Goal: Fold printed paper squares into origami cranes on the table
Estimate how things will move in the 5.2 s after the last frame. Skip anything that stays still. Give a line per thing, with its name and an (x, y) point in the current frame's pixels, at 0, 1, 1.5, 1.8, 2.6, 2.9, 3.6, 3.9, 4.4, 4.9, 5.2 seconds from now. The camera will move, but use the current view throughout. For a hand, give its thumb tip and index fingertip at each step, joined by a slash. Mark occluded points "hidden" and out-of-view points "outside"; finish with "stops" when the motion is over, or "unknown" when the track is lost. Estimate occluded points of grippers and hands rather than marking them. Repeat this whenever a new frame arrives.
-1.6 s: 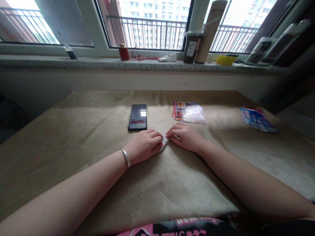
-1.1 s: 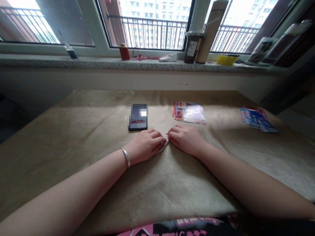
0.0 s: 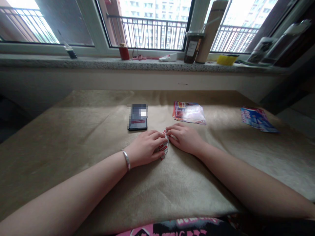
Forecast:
left hand: (165, 153)/(169, 143) (165, 150)/(170, 144) (165, 151)/(170, 143) (165, 151)/(169, 143) (164, 150)/(165, 144) (162, 148)/(164, 145) (163, 148)/(165, 144) (165, 147)/(161, 146) (163, 145)/(162, 144) stops
right hand: (170, 137)/(167, 136) (170, 135)/(164, 131) (170, 134)/(164, 129) (170, 138)/(164, 136) (169, 145)/(169, 144) (169, 145)/(169, 144) (171, 142)/(168, 144) (171, 145)/(168, 147) (168, 145)/(167, 146) (168, 145)/(168, 145) (167, 142)/(167, 143)

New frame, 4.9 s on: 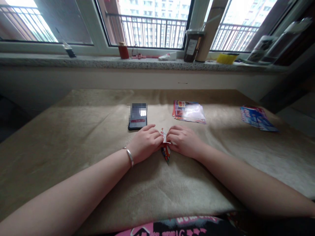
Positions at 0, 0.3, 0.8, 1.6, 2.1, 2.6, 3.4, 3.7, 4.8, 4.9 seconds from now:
left hand: (164, 142)/(161, 143) (164, 142)/(161, 143) (162, 139)/(161, 141) (163, 141)/(159, 139) (162, 140)/(163, 139) (162, 141)/(164, 137) (161, 141)/(165, 140) (162, 142)/(164, 141) stops

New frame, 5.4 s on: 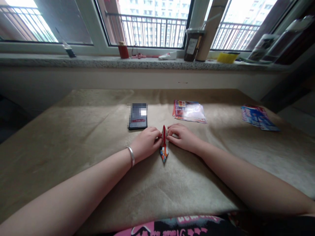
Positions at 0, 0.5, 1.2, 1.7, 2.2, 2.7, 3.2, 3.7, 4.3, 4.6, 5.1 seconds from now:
left hand: (162, 139)/(161, 141) (163, 140)/(163, 139) (163, 142)/(162, 142) (157, 145)/(167, 143) (154, 142)/(166, 143) (164, 143)/(161, 144) (164, 143)/(162, 141) (163, 145)/(161, 140) (163, 143)/(163, 143) (163, 141)/(163, 138) (161, 140)/(160, 141)
right hand: (168, 137)/(170, 140) (167, 138)/(171, 140) (167, 139)/(167, 138) (166, 140)/(166, 138) (167, 140)/(167, 136) (166, 141)/(162, 136) (165, 144)/(165, 140) (164, 145)/(165, 140) (166, 145)/(165, 141) (165, 143)/(165, 141) (166, 142)/(166, 140)

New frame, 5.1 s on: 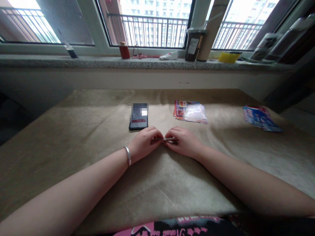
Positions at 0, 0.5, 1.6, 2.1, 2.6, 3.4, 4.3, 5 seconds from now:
folded printed paper crane: (165, 140) (166, 140) (169, 145) (166, 142) (166, 142) (165, 137) stops
left hand: (161, 140)/(161, 142) (162, 143)/(164, 144) (162, 147)/(166, 149) (159, 142)/(164, 143) (159, 142)/(163, 143) (163, 143)/(160, 144) (162, 144)/(160, 143) (162, 141)/(162, 142)
right hand: (167, 143)/(166, 141) (168, 140)/(170, 142) (174, 141)/(168, 144) (170, 141)/(167, 141) stops

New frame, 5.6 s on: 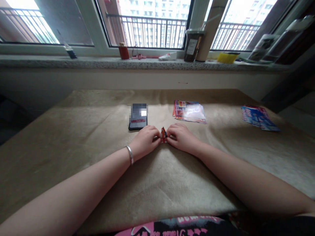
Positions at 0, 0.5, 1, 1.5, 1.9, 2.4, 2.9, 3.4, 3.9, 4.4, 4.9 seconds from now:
left hand: (161, 139)/(161, 141) (161, 137)/(159, 140) (161, 138)/(157, 140) (162, 140)/(160, 139) (163, 141)/(160, 140) (160, 141)/(164, 139) (160, 145)/(164, 143) (157, 145)/(163, 144) (154, 143)/(164, 144) (156, 142)/(165, 143) (157, 141)/(161, 136)
right hand: (166, 138)/(168, 140) (165, 137)/(168, 138) (164, 138)/(167, 135) (164, 139)/(163, 137) (164, 138)/(165, 138) (166, 139)/(166, 137) (166, 139)/(165, 139) (169, 144)/(166, 144) (170, 145)/(166, 145) (170, 140)/(168, 141) (172, 136)/(169, 138)

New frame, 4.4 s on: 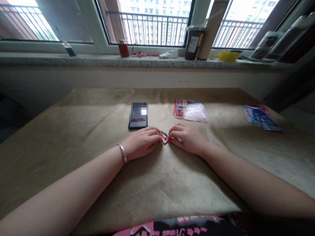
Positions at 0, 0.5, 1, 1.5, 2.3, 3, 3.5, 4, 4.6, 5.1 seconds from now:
left hand: (156, 142)/(165, 142) (157, 140)/(162, 136) (159, 140)/(159, 141) (161, 140)/(158, 141) (160, 138)/(157, 140) (159, 141)/(159, 142) (164, 141)/(159, 143) (164, 140)/(162, 142) (158, 138)/(162, 141) (161, 141)/(164, 140)
right hand: (170, 139)/(168, 140) (172, 136)/(169, 138) (167, 146)/(169, 142) (168, 138)/(171, 140) (168, 140)/(167, 138) (169, 143)/(169, 141) (168, 142)/(170, 142) (169, 140)/(171, 143) (168, 142)/(165, 134) (171, 139)/(168, 139)

